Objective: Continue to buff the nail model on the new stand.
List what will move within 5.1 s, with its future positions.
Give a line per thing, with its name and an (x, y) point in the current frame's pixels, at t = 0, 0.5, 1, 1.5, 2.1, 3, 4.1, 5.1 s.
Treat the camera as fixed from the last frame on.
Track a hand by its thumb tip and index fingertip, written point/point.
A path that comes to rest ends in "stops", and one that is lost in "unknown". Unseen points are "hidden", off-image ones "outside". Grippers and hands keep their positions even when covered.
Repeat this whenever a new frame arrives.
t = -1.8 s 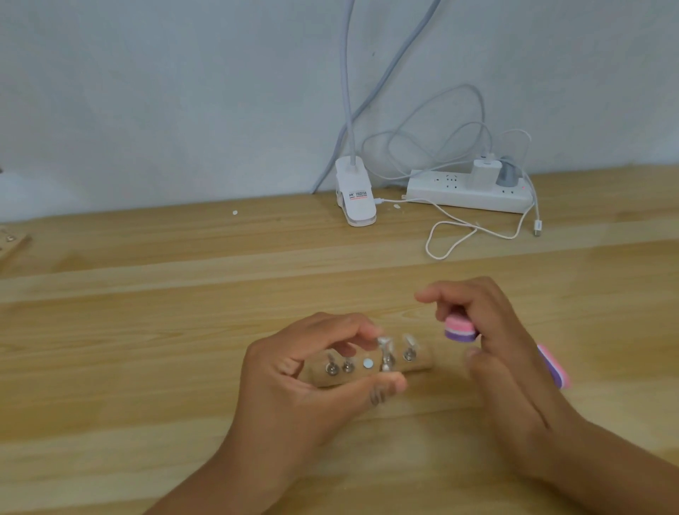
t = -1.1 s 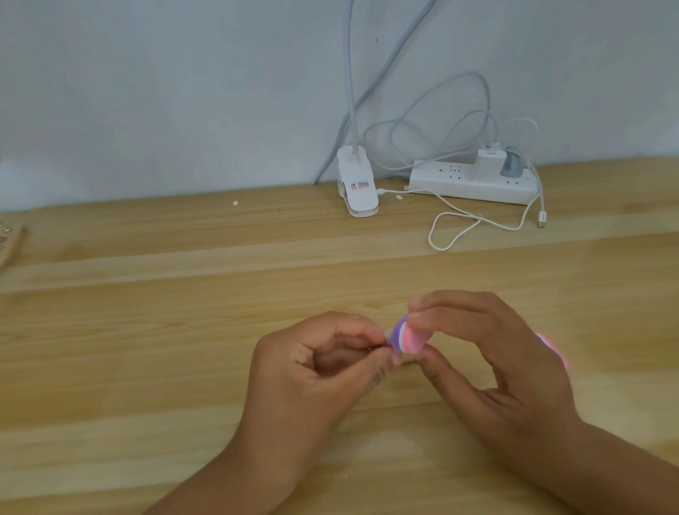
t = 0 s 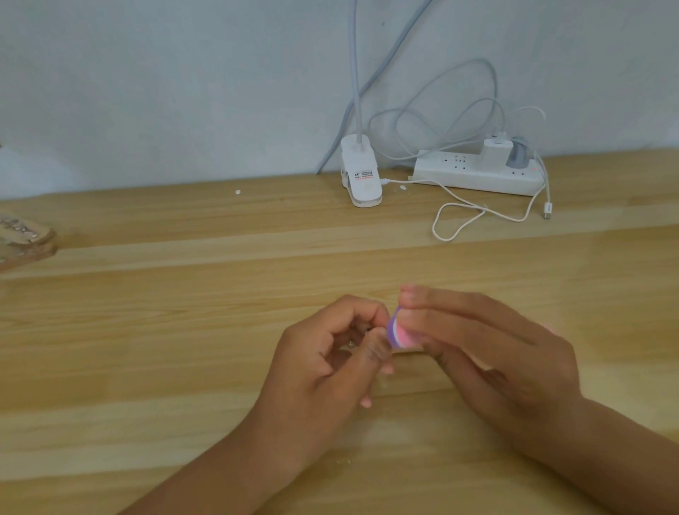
pink and purple nail buffer: (401, 332) (391, 354) (395, 350) (400, 330) (406, 322) (417, 307) (410, 318) (425, 298)
metal stand with false nail: hidden hidden hidden hidden (382, 316) (393, 325) (394, 329) (370, 299)
left hand: (395, 337)/(401, 339) (391, 335)/(399, 340) (394, 332)/(399, 337) (385, 324)/(395, 334) (388, 321)/(395, 332) (391, 326)/(390, 346) (387, 329)/(400, 355) (365, 305)/(388, 324)
right hand: (426, 328)/(408, 311) (420, 328)/(391, 318) (419, 333)/(406, 315) (422, 324)/(412, 302) (425, 319)/(418, 298) (433, 310)/(427, 299) (434, 318)/(416, 298) (439, 306)/(429, 278)

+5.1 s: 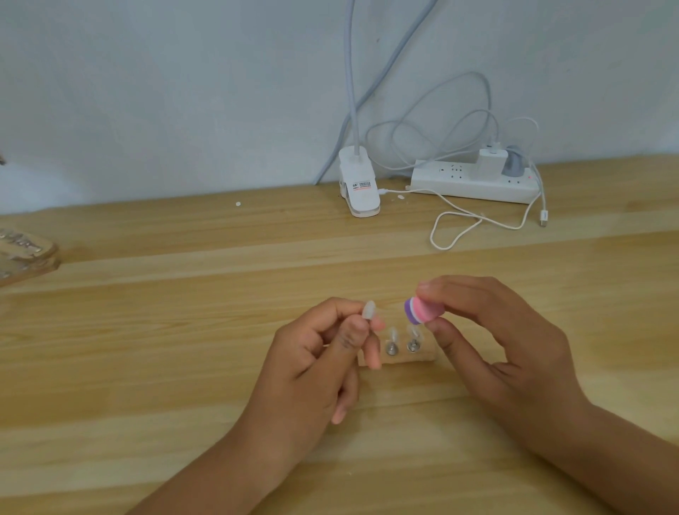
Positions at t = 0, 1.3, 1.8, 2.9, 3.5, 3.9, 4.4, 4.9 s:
pink and purple nail buffer: (422, 309) (391, 350) (414, 317) (403, 341) (387, 352) (414, 317) stops
metal stand with false nail: (368, 311) hidden (389, 337) hidden hidden (394, 341) (386, 334) (380, 334)
left hand: (364, 317)/(387, 335) (385, 338)/(392, 374) (378, 336)/(391, 368) (390, 340)/(400, 377) (396, 341)/(412, 349) (391, 342)/(407, 352) (373, 333)/(392, 362) (375, 335)/(387, 367)
right hand: (437, 316)/(426, 289) (416, 336)/(396, 324) (436, 316)/(414, 299) (426, 326)/(403, 310) (411, 342)/(395, 314) (429, 321)/(412, 298) (431, 322)/(417, 300) (429, 317)/(411, 305)

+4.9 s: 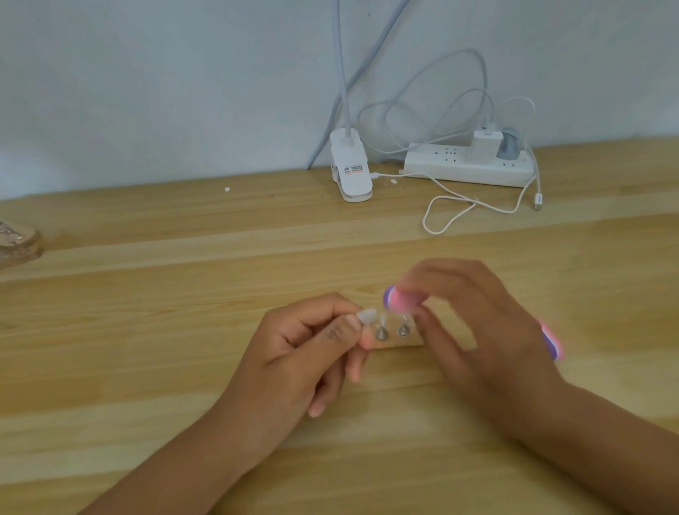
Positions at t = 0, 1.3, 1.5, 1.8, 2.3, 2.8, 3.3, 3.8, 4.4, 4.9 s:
pink and purple nail buffer: (402, 298) (404, 294) (401, 298) (401, 297) (421, 279) (381, 335) (388, 315) (386, 312) (382, 322) (388, 313)
metal stand with false nail: (366, 316) (361, 330) (361, 347) stops
left hand: (362, 319)/(373, 351) (383, 346)/(375, 329) (395, 350)/(385, 329) (389, 343)/(394, 342) (379, 323)/(389, 315) (393, 328)/(393, 312) (389, 330)/(384, 314) (392, 334)/(387, 332) (381, 328)/(381, 332) (379, 329)/(384, 329)
right hand: (418, 301)/(400, 289) (412, 304)/(400, 282) (408, 309)/(397, 283) (406, 308)/(397, 283) (427, 289)/(425, 262) (407, 324)/(385, 305) (412, 313)/(389, 291) (413, 313)/(389, 289) (412, 315)/(387, 295) (412, 309)/(389, 291)

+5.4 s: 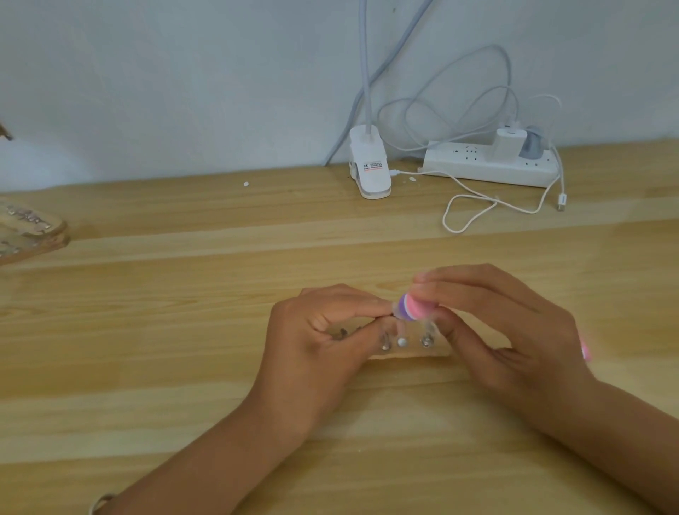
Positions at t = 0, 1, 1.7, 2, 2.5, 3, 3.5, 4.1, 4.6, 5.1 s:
pink and purple nail buffer: (415, 307) (391, 346) (413, 315) (403, 329) (434, 282) (413, 306) (410, 312) (435, 293) (413, 321) (408, 331)
left hand: (399, 322)/(405, 303) (407, 322)/(408, 329) (410, 319)/(407, 299) (402, 318)/(405, 307) (404, 321)/(403, 319) (405, 319)/(412, 316) (406, 321)/(409, 323) (405, 307)/(418, 321) (400, 312)/(417, 329) (403, 310)/(415, 341)
right hand: (436, 307)/(419, 286) (428, 323)/(397, 314) (437, 312)/(414, 293) (432, 314)/(408, 302) (453, 286)/(437, 266) (442, 304)/(416, 288) (440, 307)/(413, 288) (448, 295)/(437, 276) (437, 312)/(415, 299) (435, 318)/(411, 309)

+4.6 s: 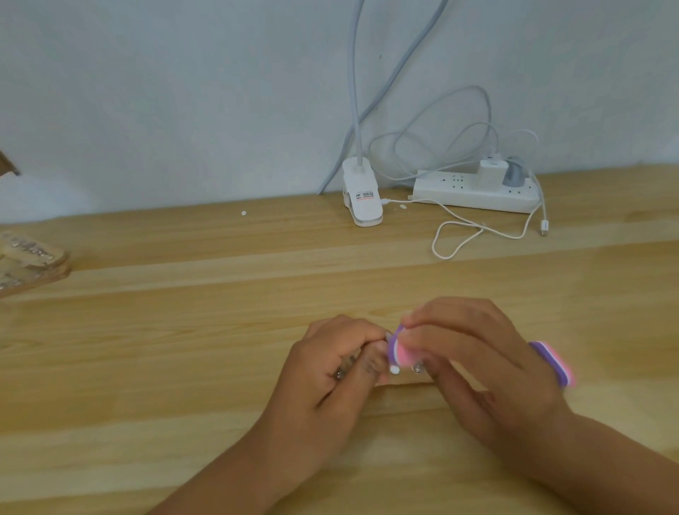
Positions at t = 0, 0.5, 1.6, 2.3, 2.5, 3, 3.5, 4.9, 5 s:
pink and purple nail buffer: (402, 349) (398, 359) (398, 345) (386, 370) (399, 347) (413, 332) (391, 360) (403, 310) (405, 312)
metal stand with false nail: (387, 337) hidden hidden hidden hidden (389, 341) hidden (320, 298) (325, 299)
left hand: (389, 342)/(406, 358) (391, 341)/(404, 370) (381, 340)/(396, 355) (391, 344)/(400, 348) (389, 345)/(399, 350) (390, 344)/(397, 343) (400, 355)/(401, 347) (327, 301)/(339, 302) (335, 305)/(342, 306)
right hand: (426, 340)/(403, 328) (424, 346)/(400, 339) (419, 338)/(399, 326) (412, 354)/(385, 349) (422, 339)/(400, 328) (430, 333)/(412, 310) (419, 341)/(391, 330) (391, 363)/(377, 360) (389, 365)/(378, 361)

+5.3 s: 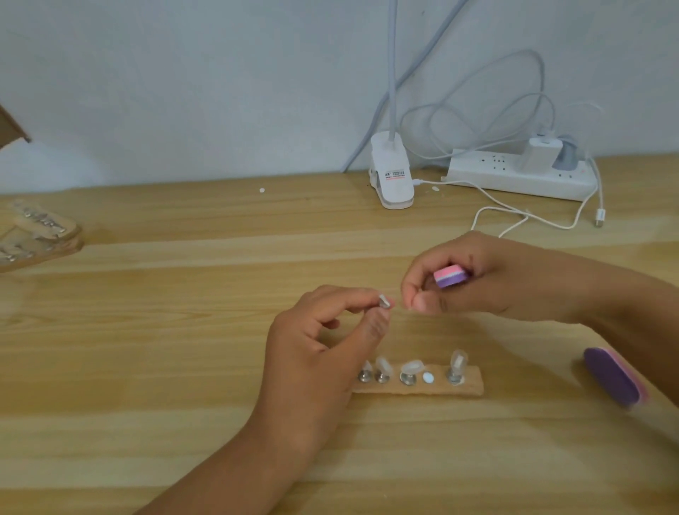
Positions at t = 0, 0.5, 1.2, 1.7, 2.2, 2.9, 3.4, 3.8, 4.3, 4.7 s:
pink and purple nail buffer: (451, 276) (452, 277) (461, 281) (451, 295) (458, 295) (452, 337) (454, 318) (463, 311) (458, 312) (440, 274)
metal stand with false nail: (384, 302) (384, 308) (384, 302) (380, 302) (379, 298) (380, 310) (384, 303) (399, 314) (394, 316) (388, 322)
left hand: (389, 311)/(399, 304) (387, 315)/(394, 301) (391, 313)/(396, 301) (390, 312)/(388, 300) (387, 311)/(381, 297) (386, 323)/(380, 308) (398, 318)/(387, 299) (419, 340)/(396, 279) (412, 345)/(393, 296) (407, 344)/(387, 302)
right hand: (407, 313)/(411, 315) (401, 315)/(394, 315) (397, 291)/(386, 286) (392, 296)/(383, 299) (391, 302)/(383, 298) (397, 302)/(393, 301) (398, 293)/(392, 286) (409, 287)/(403, 282) (399, 296)/(400, 298) (449, 290)/(422, 274)

